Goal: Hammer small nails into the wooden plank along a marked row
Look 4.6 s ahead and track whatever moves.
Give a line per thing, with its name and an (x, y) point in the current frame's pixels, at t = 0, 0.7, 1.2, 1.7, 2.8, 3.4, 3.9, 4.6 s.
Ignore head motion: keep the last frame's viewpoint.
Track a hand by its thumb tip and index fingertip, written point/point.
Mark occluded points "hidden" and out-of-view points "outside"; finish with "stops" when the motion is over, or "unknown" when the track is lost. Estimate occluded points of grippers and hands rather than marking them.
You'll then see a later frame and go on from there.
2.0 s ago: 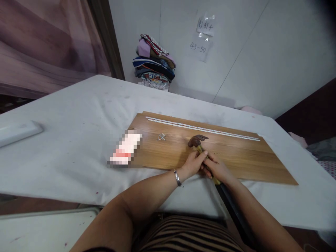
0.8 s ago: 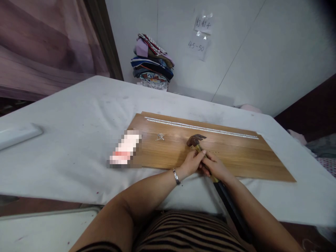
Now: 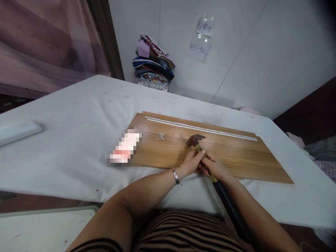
claw hammer with black and yellow handle: (214, 181) (215, 179) (214, 179) (214, 180) (213, 178) (166, 166) (163, 178) (167, 180)
left hand: (206, 150)/(202, 159) (205, 148)/(202, 160) (205, 148)/(201, 159) (205, 149)/(202, 159) (205, 147)/(203, 155) (185, 128)/(186, 133) (190, 143)/(185, 149) (193, 146)/(192, 149)
right hand: (198, 156)/(199, 160) (198, 155)/(200, 161) (198, 155)/(199, 160) (198, 155)/(199, 159) (199, 157)/(199, 155) (211, 148)/(206, 140) (183, 185)/(173, 185) (183, 187)/(175, 187)

